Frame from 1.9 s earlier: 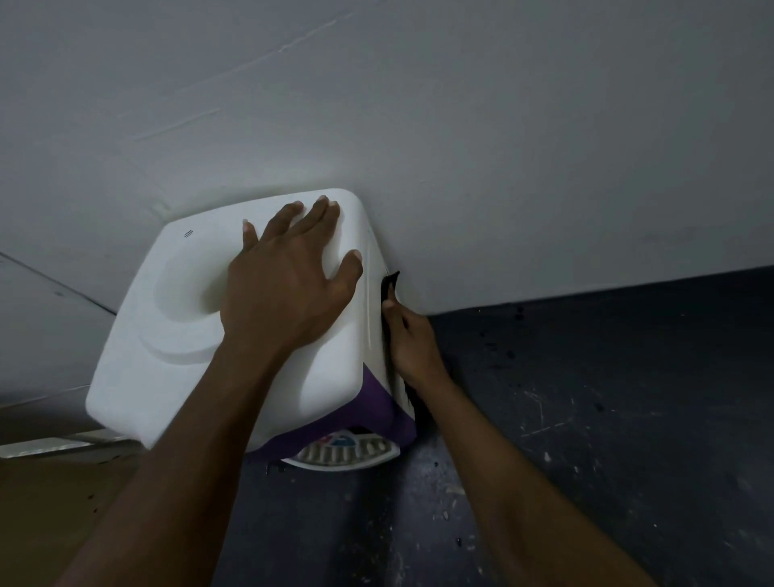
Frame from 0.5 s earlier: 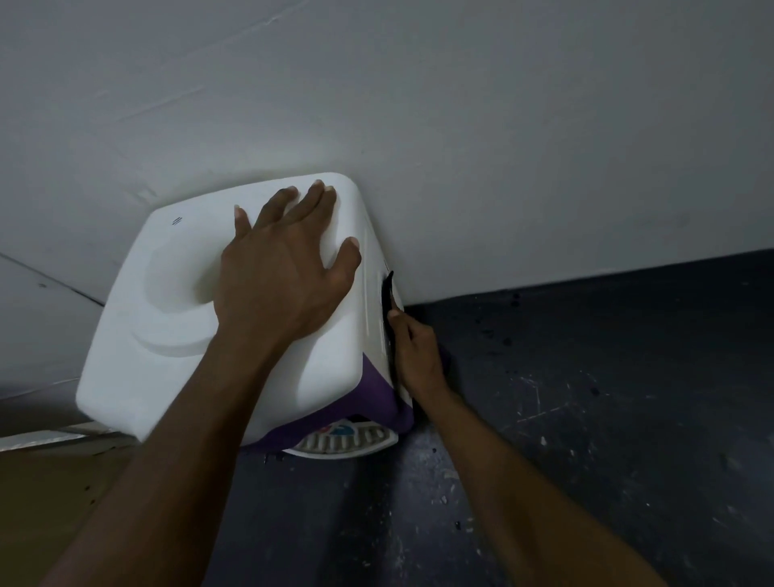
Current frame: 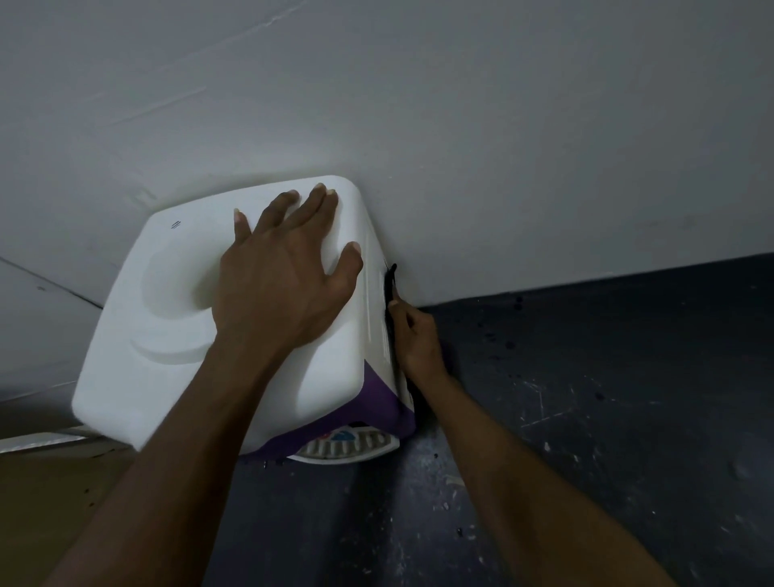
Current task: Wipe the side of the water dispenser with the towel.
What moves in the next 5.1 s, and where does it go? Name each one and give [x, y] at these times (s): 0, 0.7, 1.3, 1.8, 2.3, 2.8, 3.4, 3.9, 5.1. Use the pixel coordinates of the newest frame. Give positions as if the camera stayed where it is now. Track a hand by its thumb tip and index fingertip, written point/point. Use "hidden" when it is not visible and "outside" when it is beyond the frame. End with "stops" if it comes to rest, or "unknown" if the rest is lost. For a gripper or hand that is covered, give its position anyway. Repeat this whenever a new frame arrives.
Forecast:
purple and black towel: [389, 288] [393, 295] [391, 300] [401, 333] [393, 290] [394, 329] [429, 354] [399, 326] [392, 318]
right hand: [391, 307]/[381, 312] [394, 314]/[380, 325] [394, 328]/[392, 305] [399, 301]/[401, 328] [391, 300]/[390, 286] [395, 322]/[390, 300] [405, 341]/[400, 330] [401, 299]/[396, 299] [397, 298]/[390, 282]

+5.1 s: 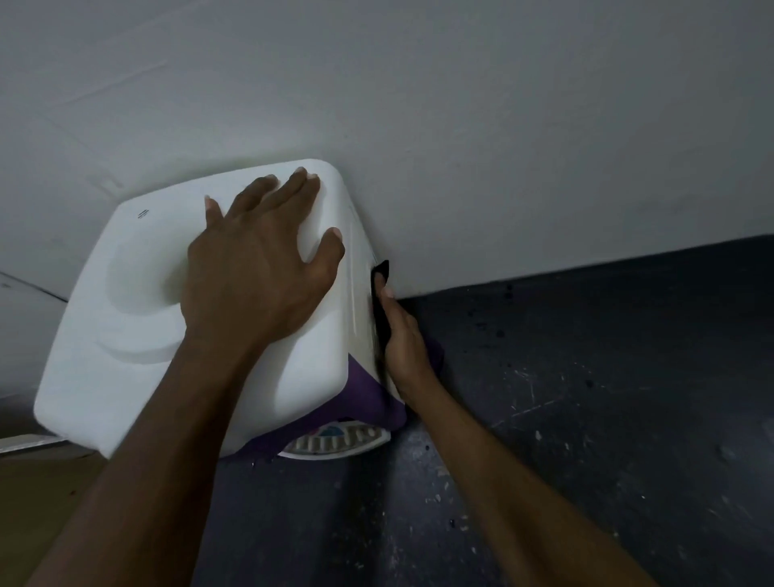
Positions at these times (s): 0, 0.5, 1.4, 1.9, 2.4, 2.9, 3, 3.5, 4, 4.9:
purple and black towel: [380, 310] [416, 341] [421, 349] [422, 345] [430, 373] [427, 375] [427, 377] [427, 377] [425, 382] [374, 312]
right hand: [384, 289]/[377, 273] [392, 337]/[384, 318] [399, 335]/[385, 323] [400, 331]/[394, 341] [405, 367]/[390, 365] [400, 363]/[385, 349] [401, 381]/[386, 362] [392, 367]/[379, 343] [386, 361]/[376, 333] [375, 275]/[370, 255]

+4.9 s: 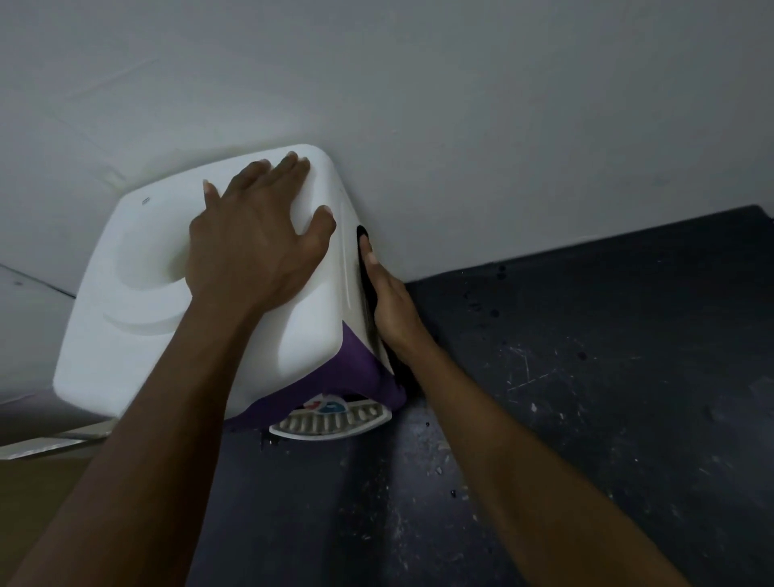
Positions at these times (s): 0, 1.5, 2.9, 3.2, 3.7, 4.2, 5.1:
purple and black towel: [369, 290] [414, 363] [241, 429] [61, 427] outside [47, 363] [130, 325]
left hand: [325, 204]/[298, 150] [315, 198]/[296, 152] [145, 175]/[246, 205] outside/[58, 329] outside [72, 331]/[89, 319] [89, 271]/[156, 246]
right hand: [368, 254]/[364, 238] [394, 369]/[380, 343] [234, 335]/[205, 293] [23, 328]/outside outside [88, 248]/[106, 220] [67, 264]/[106, 210]

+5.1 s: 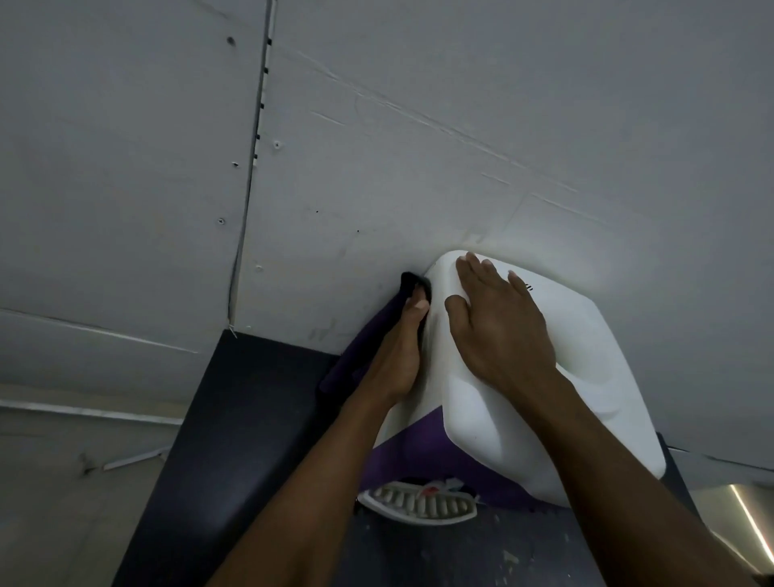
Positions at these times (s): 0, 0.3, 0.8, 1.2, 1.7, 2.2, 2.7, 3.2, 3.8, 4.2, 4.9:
purple and black towel: [369, 345] [379, 346] [362, 355] [376, 354] [369, 344] [359, 418] [359, 417] [352, 395] [353, 397] [350, 377] [349, 382]
left hand: [426, 297]/[423, 286] [436, 329]/[427, 307] [407, 315]/[402, 312] [438, 332]/[425, 303] [428, 307]/[416, 286] [415, 424]/[407, 382] [414, 408]/[407, 375] [401, 375]/[393, 354] [397, 387]/[391, 365] [398, 345]/[391, 328] [400, 348]/[391, 334]
right hand: [459, 297]/[465, 258] [459, 295]/[464, 260] [460, 297]/[461, 258] [460, 298]/[460, 259] [459, 296]/[458, 257] [455, 296]/[459, 256] [446, 300]/[458, 256] [422, 297]/[456, 254] [443, 298]/[453, 255] [427, 301]/[449, 253] [424, 303]/[446, 255]

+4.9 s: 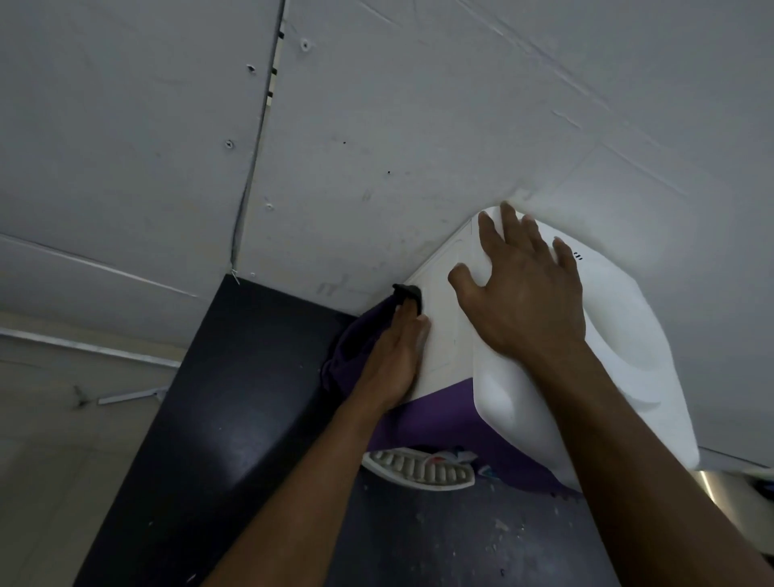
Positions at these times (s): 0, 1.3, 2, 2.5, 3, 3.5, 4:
purple and black towel: [362, 343] [381, 305] [350, 330] [337, 363] [340, 357] [350, 392] [353, 400]
left hand: [423, 311]/[410, 296] [438, 285]/[436, 264] [378, 326]/[376, 316] [369, 378]/[368, 357] [377, 366]/[375, 345] [404, 413]/[391, 376] [405, 415]/[398, 381]

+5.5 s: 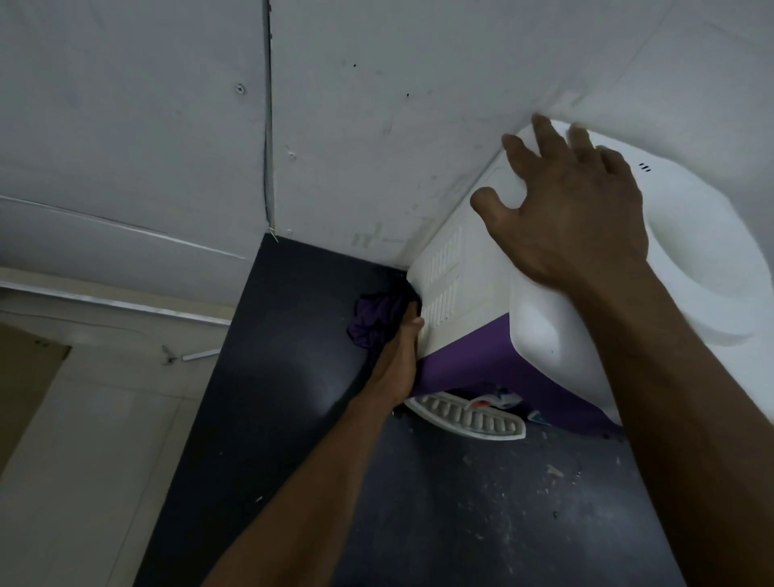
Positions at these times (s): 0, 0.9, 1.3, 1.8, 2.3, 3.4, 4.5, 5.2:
purple and black towel: [380, 317] [386, 316] [409, 314] [403, 317] [396, 328] [400, 324] [405, 340] [399, 303]
left hand: [422, 314]/[416, 300] [432, 296]/[427, 292] [464, 319]/[460, 283] [463, 293]/[456, 273] [444, 328]/[432, 309] [447, 333]/[440, 308] [458, 359]/[453, 319] [454, 276]/[454, 266]

